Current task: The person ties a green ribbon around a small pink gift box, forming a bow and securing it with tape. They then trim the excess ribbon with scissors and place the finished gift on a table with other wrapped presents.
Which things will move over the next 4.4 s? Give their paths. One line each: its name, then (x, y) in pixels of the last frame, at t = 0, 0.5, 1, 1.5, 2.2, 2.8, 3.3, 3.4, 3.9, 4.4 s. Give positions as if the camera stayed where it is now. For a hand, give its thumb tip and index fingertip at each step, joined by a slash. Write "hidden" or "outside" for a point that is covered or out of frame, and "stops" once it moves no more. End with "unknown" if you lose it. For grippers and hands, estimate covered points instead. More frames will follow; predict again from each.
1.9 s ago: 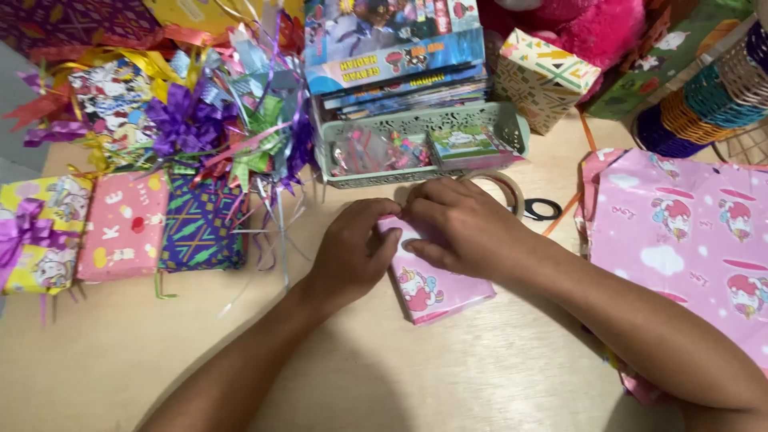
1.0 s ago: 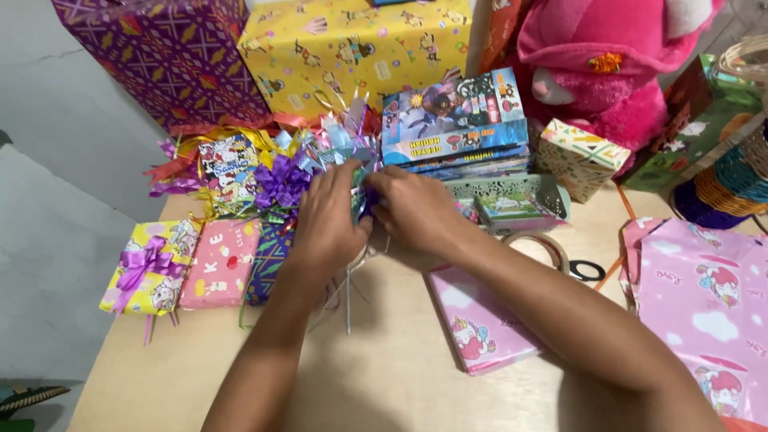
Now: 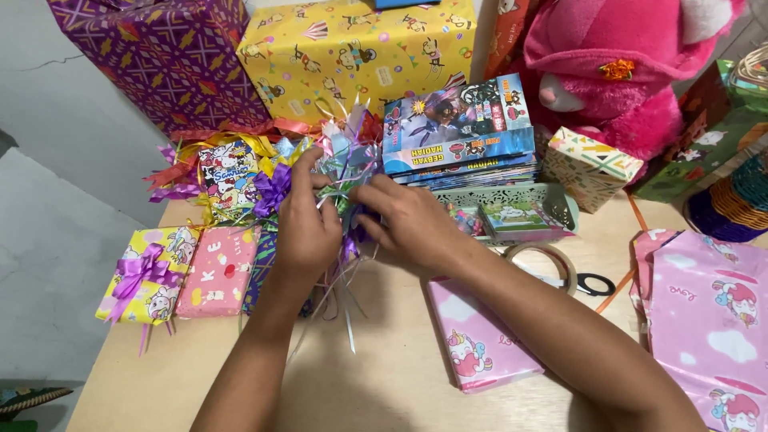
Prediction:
green checkered ribbon bow: (338, 198) (353, 203) (347, 204) (351, 210) (347, 192) (403, 141) (379, 153) (375, 155) (389, 155) (509, 71)
light blue ribbon bow: (349, 161) (349, 161) (349, 161) (349, 161) (349, 161) (349, 161) (349, 161) (349, 161) (354, 180) (357, 192)
left hand: (321, 202)/(316, 150) (336, 189)/(328, 158) (340, 201)/(336, 178) (327, 198)/(327, 175) (319, 200)/(329, 191) (312, 197)/(321, 195) (307, 210)/(305, 163) (343, 228)/(335, 155) (357, 205)/(351, 187) (355, 203)/(349, 189)
right hand: (362, 219)/(354, 201) (356, 227)/(364, 198) (368, 201)/(367, 189) (384, 201)/(373, 156) (368, 193)/(366, 179) (433, 131)/(424, 129) (412, 145)/(405, 147) (409, 144)/(402, 146) (428, 139)/(414, 141) (554, 54)/(543, 75)

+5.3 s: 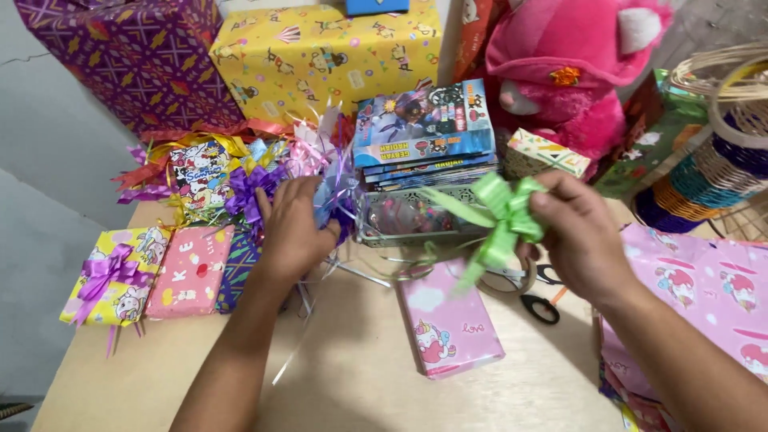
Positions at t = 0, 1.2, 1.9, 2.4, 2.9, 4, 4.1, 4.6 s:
green checkered ribbon bow: (506, 216) (583, 196) (465, 262) (468, 271) (470, 285) (450, 253) (446, 250) (439, 256)
left hand: (336, 225)/(319, 178) (415, 310)/(440, 238) (449, 283)/(460, 286) (462, 315)/(466, 298) (426, 321)/(462, 290) (405, 258)/(405, 262) (405, 255)/(407, 257) (407, 261)/(410, 262)
right hand: (532, 201)/(528, 205) (624, 170)/(622, 170) (468, 321)/(463, 300) (489, 300)/(485, 300) (507, 263)/(504, 270) (531, 244)/(524, 244) (525, 246)/(516, 246) (516, 245)/(506, 248)

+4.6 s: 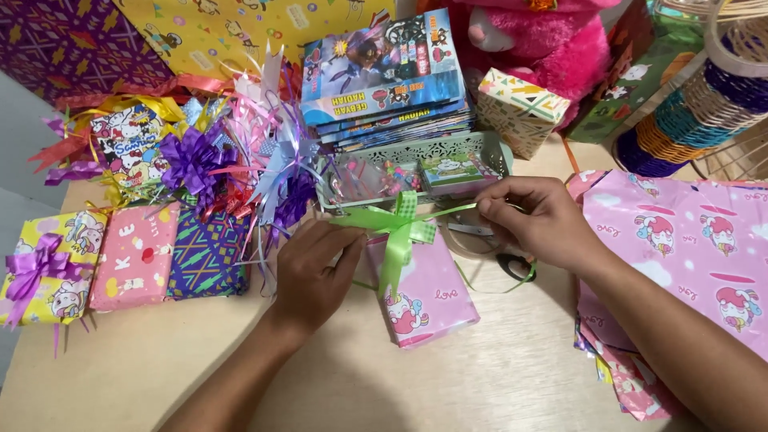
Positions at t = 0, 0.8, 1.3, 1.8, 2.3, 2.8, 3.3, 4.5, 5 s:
small pink gift box: (422, 288) (422, 288) (422, 288) (422, 288) (418, 285) (426, 282) (429, 280) (439, 278) (439, 279)
green checkered ribbon bow: (402, 224) (409, 234) (413, 235) (404, 249) (405, 261) (413, 257) (421, 261) (428, 258) (431, 262)
left hand: (365, 234)/(368, 235) (395, 260)/(407, 256) (407, 270)/(397, 262) (382, 255)/(371, 244) (363, 280)/(367, 292) (371, 269)/(382, 275) (380, 271)/(378, 275) (390, 269)/(392, 266) (391, 264)/(390, 260)
right hand: (485, 205)/(475, 208) (438, 242)/(437, 227) (434, 233)/(434, 231) (427, 252)/(436, 257) (440, 259)/(442, 258) (455, 259)/(450, 261) (468, 257)/(457, 250) (482, 259)/(481, 254) (481, 274)/(481, 270)

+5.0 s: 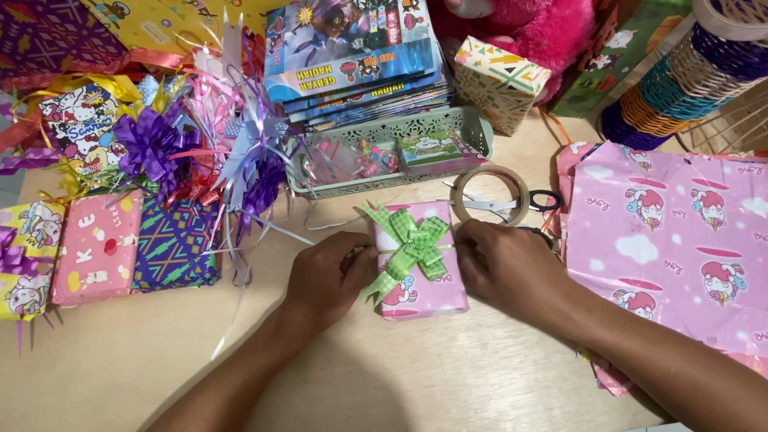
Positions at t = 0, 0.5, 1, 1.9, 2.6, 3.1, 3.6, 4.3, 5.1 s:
small pink gift box: (420, 260) (408, 255) (409, 255) (398, 242) (411, 246) stops
green checkered ribbon bow: (410, 244) (401, 237) (403, 240) (393, 223) (399, 217) (344, 231) (363, 242) (355, 234) (376, 238)
left hand: (369, 246)/(369, 242) (358, 246)/(361, 245) (361, 256)/(364, 257) (349, 245)/(356, 243) (372, 266)/(369, 246) (366, 249)/(352, 282) (365, 233)/(352, 266) (359, 234)/(352, 261) (386, 247)/(392, 242)
right hand: (462, 254)/(462, 250) (451, 241)/(442, 232) (455, 240)/(449, 239) (440, 265)/(432, 224) (444, 239)/(445, 220) (442, 237)/(454, 241) (428, 227)/(443, 233) (417, 235)/(400, 228) (415, 237)/(406, 233)

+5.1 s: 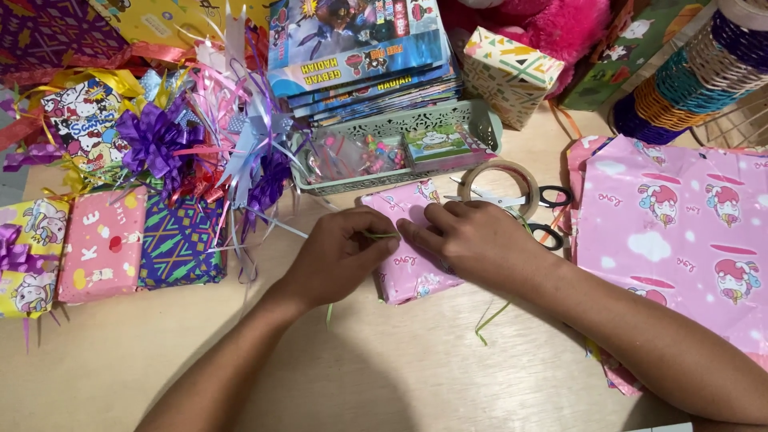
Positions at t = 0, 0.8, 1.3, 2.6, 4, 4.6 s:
green checkered ribbon bow: (384, 236) (405, 251) (406, 225) (422, 218) (410, 220) (397, 227)
left hand: (394, 246)/(399, 241) (398, 245)/(406, 236) (393, 228)/(398, 227) (402, 231)/(402, 226) (399, 217)/(404, 217) (394, 231)/(399, 228)
right hand: (423, 236)/(414, 232) (417, 237)/(414, 230) (425, 231)/(422, 219) (439, 197)/(432, 198) (417, 239)/(417, 236) (402, 233)/(394, 232)

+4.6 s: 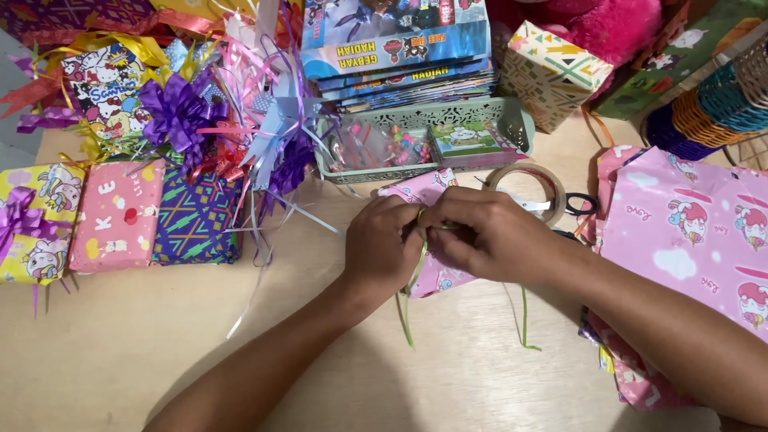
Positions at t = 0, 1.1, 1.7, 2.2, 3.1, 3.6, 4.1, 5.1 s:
green checkered ribbon bow: (422, 223) (424, 218) (436, 214) (430, 221) stops
left hand: (416, 227)/(421, 224) (432, 218)/(430, 227) (429, 214)/(438, 220) (423, 212)/(429, 227) (427, 208)/(431, 221) (430, 212)/(431, 223) (424, 209)/(429, 222) (424, 215)/(429, 219)
right hand: (430, 230)/(422, 228) (446, 189)/(436, 178) (442, 203)/(438, 209) (456, 235)/(459, 239) (438, 221)/(437, 208) (438, 212)/(442, 210) (445, 222)/(449, 212) (433, 218)/(450, 221)

